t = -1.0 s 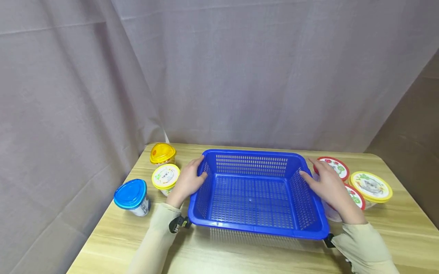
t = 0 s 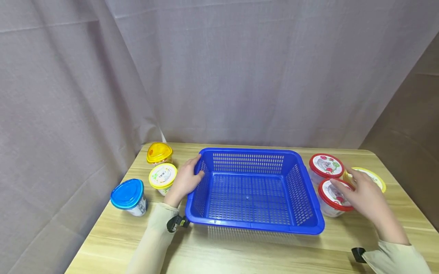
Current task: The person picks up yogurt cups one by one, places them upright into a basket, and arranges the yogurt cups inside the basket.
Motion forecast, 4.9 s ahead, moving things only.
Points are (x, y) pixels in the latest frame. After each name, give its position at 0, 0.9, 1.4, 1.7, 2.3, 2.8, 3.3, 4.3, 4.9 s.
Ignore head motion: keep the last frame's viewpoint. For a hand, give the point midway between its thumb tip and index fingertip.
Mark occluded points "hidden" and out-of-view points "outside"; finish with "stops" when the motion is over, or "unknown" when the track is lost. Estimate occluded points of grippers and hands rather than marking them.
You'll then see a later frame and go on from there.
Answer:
red-lidded strawberry yogurt cup: (335, 198) (335, 198) (335, 196) (335, 196) (334, 196) (334, 196) (334, 196) (337, 190) (337, 182)
right hand: (344, 173) (348, 183) (348, 186) (346, 189) (345, 192) (339, 193) (339, 194) (350, 187) (347, 180)

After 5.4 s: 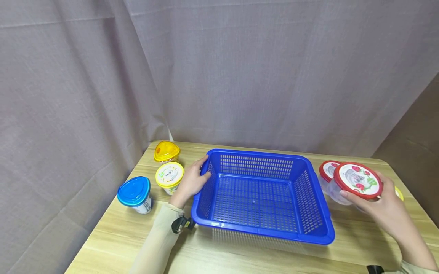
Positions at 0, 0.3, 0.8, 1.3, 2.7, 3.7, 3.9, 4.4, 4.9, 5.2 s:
red-lidded strawberry yogurt cup: (355, 183) (354, 180) (349, 177) (343, 173) (318, 159) (315, 153) (313, 152) (303, 149) (292, 147) (286, 146)
right hand: (367, 181) (365, 177) (359, 174) (354, 169) (330, 157) (326, 150) (324, 149) (314, 146) (302, 143) (296, 142)

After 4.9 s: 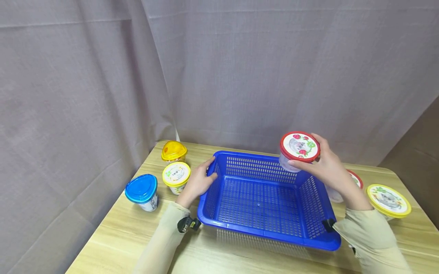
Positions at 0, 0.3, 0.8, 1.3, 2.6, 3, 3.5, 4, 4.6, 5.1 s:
red-lidded strawberry yogurt cup: (299, 151) (293, 150) (281, 151) (268, 151) (244, 160) (240, 163) (235, 165) (233, 168) stops
right hand: (310, 147) (304, 146) (291, 147) (278, 148) (253, 157) (248, 159) (243, 162) (241, 166) stops

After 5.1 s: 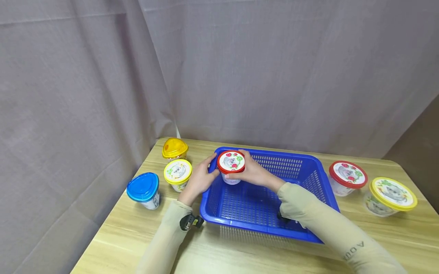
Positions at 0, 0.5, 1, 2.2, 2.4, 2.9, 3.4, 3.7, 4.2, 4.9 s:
right hand: (240, 162) (241, 164) (241, 165) (241, 168) (241, 167) (242, 164) (243, 162) (245, 161) (255, 157) (278, 149)

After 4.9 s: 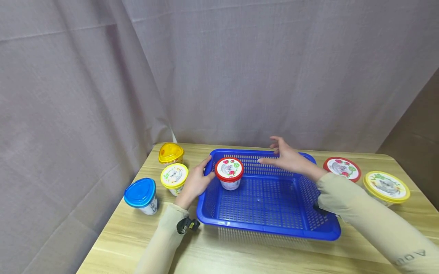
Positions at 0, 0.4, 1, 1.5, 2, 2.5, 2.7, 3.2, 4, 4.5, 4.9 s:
red-lidded strawberry yogurt cup: (342, 170) (342, 170) (342, 170) (342, 170) (342, 170) (342, 170) (340, 173) (339, 172) (334, 171) stops
right hand: (272, 148) (288, 144) (313, 143) (332, 147) (342, 154) (348, 159) (348, 160) (348, 165) (343, 168) stops

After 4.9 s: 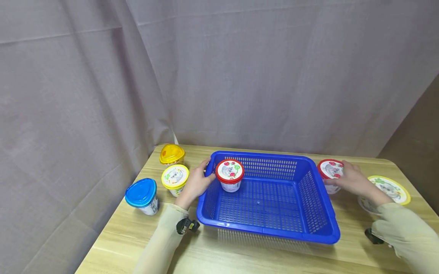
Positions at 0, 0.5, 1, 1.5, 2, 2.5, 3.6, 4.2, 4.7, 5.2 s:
red-lidded strawberry yogurt cup: (331, 173) (332, 163) (337, 149) (339, 142) (326, 144) (304, 151) (271, 175) (254, 184) (242, 186) (234, 187)
right hand: (341, 170) (340, 160) (348, 145) (351, 138) (336, 139) (313, 146) (276, 171) (258, 180) (247, 182) (240, 183)

